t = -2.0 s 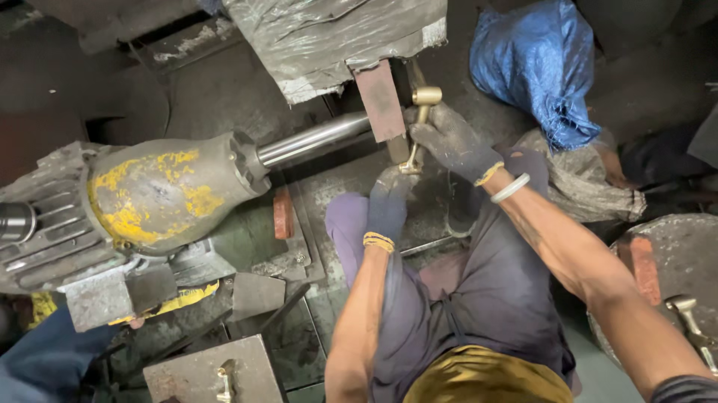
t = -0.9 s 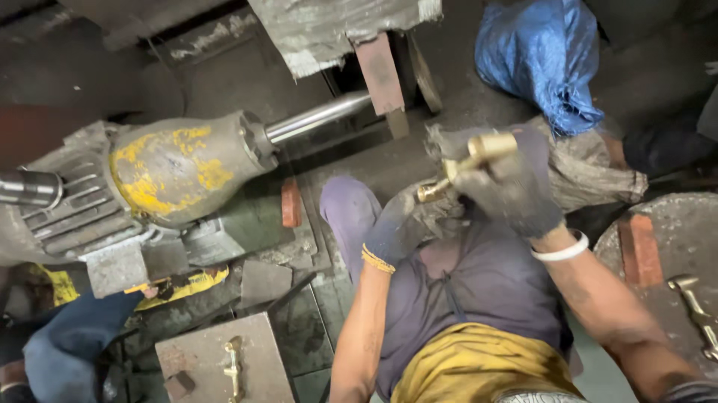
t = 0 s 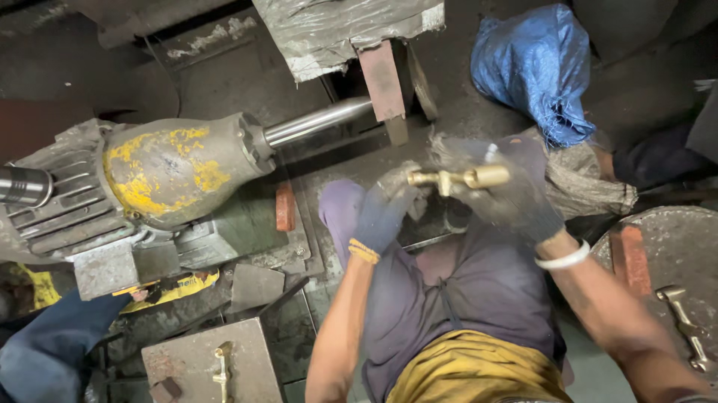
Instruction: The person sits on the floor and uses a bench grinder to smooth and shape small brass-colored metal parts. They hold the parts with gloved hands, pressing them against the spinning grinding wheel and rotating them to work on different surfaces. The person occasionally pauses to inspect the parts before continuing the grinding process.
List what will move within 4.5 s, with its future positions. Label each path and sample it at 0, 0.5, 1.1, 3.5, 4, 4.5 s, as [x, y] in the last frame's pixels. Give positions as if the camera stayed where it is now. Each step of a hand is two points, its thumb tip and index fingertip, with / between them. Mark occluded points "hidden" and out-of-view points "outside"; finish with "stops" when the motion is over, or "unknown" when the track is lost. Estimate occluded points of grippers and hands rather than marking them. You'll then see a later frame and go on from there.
brass faucet body: [451, 179] [422, 137] [419, 116] hidden hidden [244, 385]
brass faucet body: [685, 327] [685, 327] [685, 327] hidden [614, 209] [481, 219]
left hand: [411, 191]/[415, 171] [401, 160]/[407, 157] [407, 153]/[417, 151] unknown
right hand: [460, 191]/[456, 170] [421, 137]/[416, 127] [415, 94]/[418, 96] [668, 281]/[672, 277] outside [548, 227]/[511, 203]

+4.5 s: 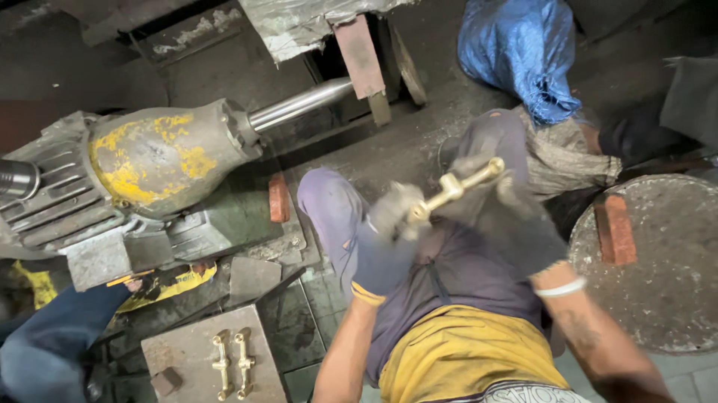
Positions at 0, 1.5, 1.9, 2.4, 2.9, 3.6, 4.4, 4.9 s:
brass faucet body: [453, 188] [390, 157] [401, 150] [394, 151] [395, 144] [360, 157] [377, 195] [396, 183]
red polishing compound bar: [616, 229] [603, 209] [486, 183] [379, 192] [389, 176] [563, 232] [588, 254] [588, 254]
left hand: [423, 223]/[418, 208] [368, 150]/[369, 158] [368, 147]/[374, 158] [356, 157]/[355, 151] [356, 154]/[356, 147] [346, 149]/[348, 147] [394, 148]/[404, 145] [393, 148]/[401, 144]
right hand: [505, 182]/[472, 163] [596, 199]/[614, 184] [500, 186]/[492, 158] [378, 173]/[377, 175] [386, 164]/[383, 150] [555, 214]/[568, 209] [426, 196]/[436, 184] [454, 178]/[447, 165]

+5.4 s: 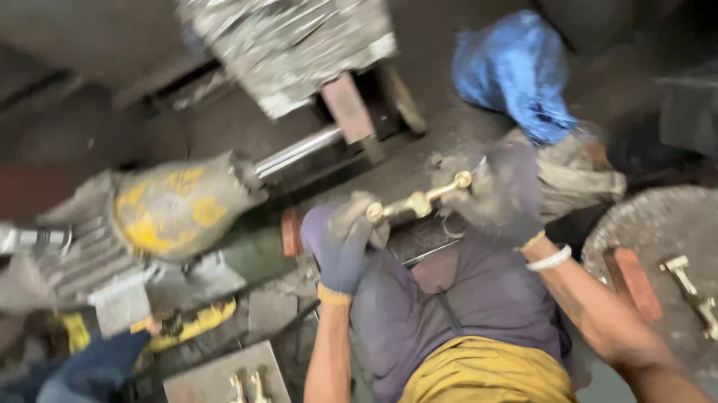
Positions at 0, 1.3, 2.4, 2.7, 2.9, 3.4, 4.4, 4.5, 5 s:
brass faucet body: [418, 200] [400, 162] [395, 164] [394, 164] [396, 162] stops
left hand: [368, 221]/[378, 207] [358, 173]/[363, 170] [354, 169]/[368, 184] [355, 170]/[372, 184] [356, 171]/[370, 181] [365, 174]/[374, 183] [359, 171]/[365, 173] stops
right hand: [451, 199]/[450, 190] [413, 149]/[416, 155] [413, 146]/[418, 159] [411, 144]/[417, 161] [411, 142]/[418, 158] [421, 158]/[423, 153] [411, 163]/[414, 146] [410, 162]/[412, 147] [412, 160]/[418, 151]

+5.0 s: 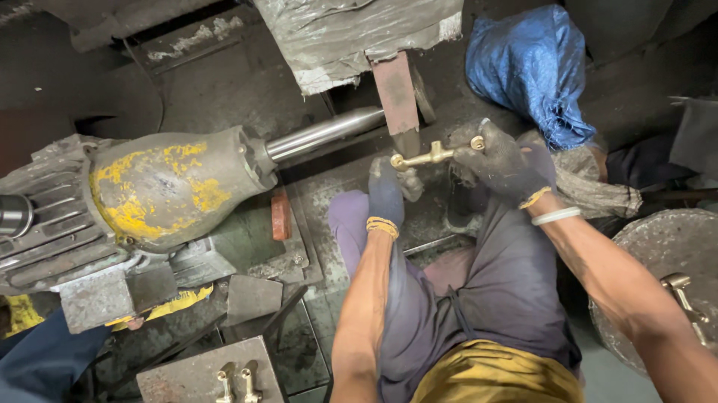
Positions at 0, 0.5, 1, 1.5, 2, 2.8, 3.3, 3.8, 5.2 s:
brass faucet body: [436, 153] [431, 158] [434, 154] [428, 163] [458, 199] [437, 152] [433, 151] [435, 153] [472, 211]
left hand: [387, 159]/[396, 163] [383, 159]/[395, 167] [384, 155]/[397, 167] [382, 162]/[395, 169] [402, 213]/[410, 196] [394, 157]/[403, 165] [393, 156]/[402, 162] [398, 153]/[411, 167] [412, 189]/[424, 198]
right hand: [457, 154]/[461, 145] [446, 152]/[449, 150] [452, 143]/[455, 143] [444, 151]/[449, 154] [491, 188]/[491, 165] [459, 118]/[447, 137] [453, 126]/[442, 134] [452, 132]/[440, 136] [501, 223]/[502, 193]

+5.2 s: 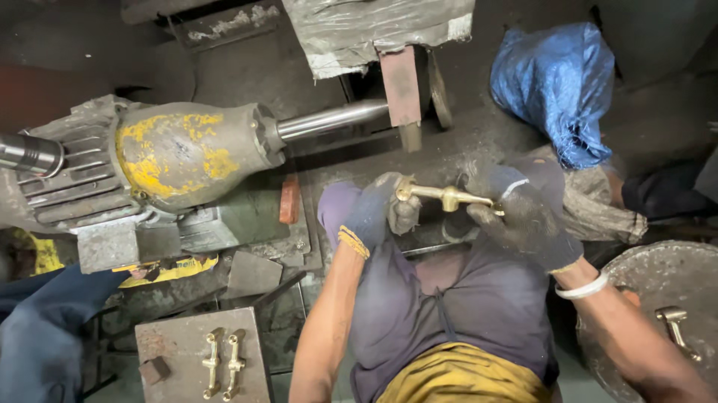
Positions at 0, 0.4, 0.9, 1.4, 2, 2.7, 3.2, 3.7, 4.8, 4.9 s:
brass faucet body: [450, 197] [429, 160] [424, 149] [422, 149] [421, 150] [416, 149] [415, 151] [415, 220] [471, 233] [464, 212]
left hand: [396, 171]/[408, 182] [383, 152]/[391, 159] [381, 146]/[391, 151] [383, 145]/[392, 154] [384, 144]/[392, 153] [380, 143]/[389, 154] [379, 142]/[388, 153] [385, 175]/[395, 172] [417, 207]/[420, 195] [406, 196]/[413, 189]
right hand: [474, 209]/[477, 180] [446, 165]/[455, 148] [435, 149]/[447, 137] [431, 147]/[442, 133] [425, 140]/[442, 133] [426, 135]/[436, 142] [430, 141]/[439, 144] [423, 258]/[421, 225] [506, 249]/[510, 218] [500, 215]/[512, 184]

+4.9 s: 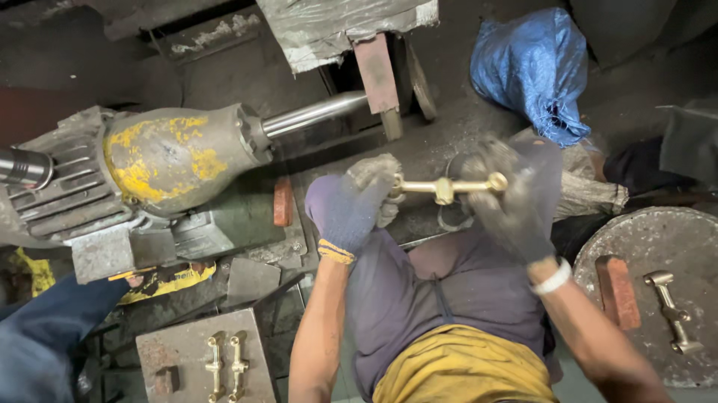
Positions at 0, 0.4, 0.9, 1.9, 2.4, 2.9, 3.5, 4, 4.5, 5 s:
brass faucet body: [444, 188] [412, 136] [417, 126] [410, 128] [412, 136] [443, 231] [442, 229] [424, 179] [416, 166] [404, 141]
red polishing compound bar: [617, 292] [617, 292] [617, 292] [617, 292] [617, 292] [617, 292] [617, 292] [619, 276] [562, 233] [408, 178]
left hand: [388, 175]/[395, 170] [364, 141]/[373, 139] [374, 123]/[382, 136] [373, 126]/[385, 142] [375, 134]/[386, 150] [416, 173]/[425, 161] [421, 179]/[428, 175] [389, 170]/[392, 178] [383, 161]/[393, 168] [375, 147]/[375, 154]
right hand: [478, 190]/[487, 159] [432, 114]/[426, 117] [430, 110]/[422, 111] [419, 130]/[419, 122] [432, 140]/[425, 129] [448, 288]/[452, 258] [458, 289]/[480, 244] [604, 277]/[626, 273] [566, 242]/[571, 200] [413, 164]/[408, 164]

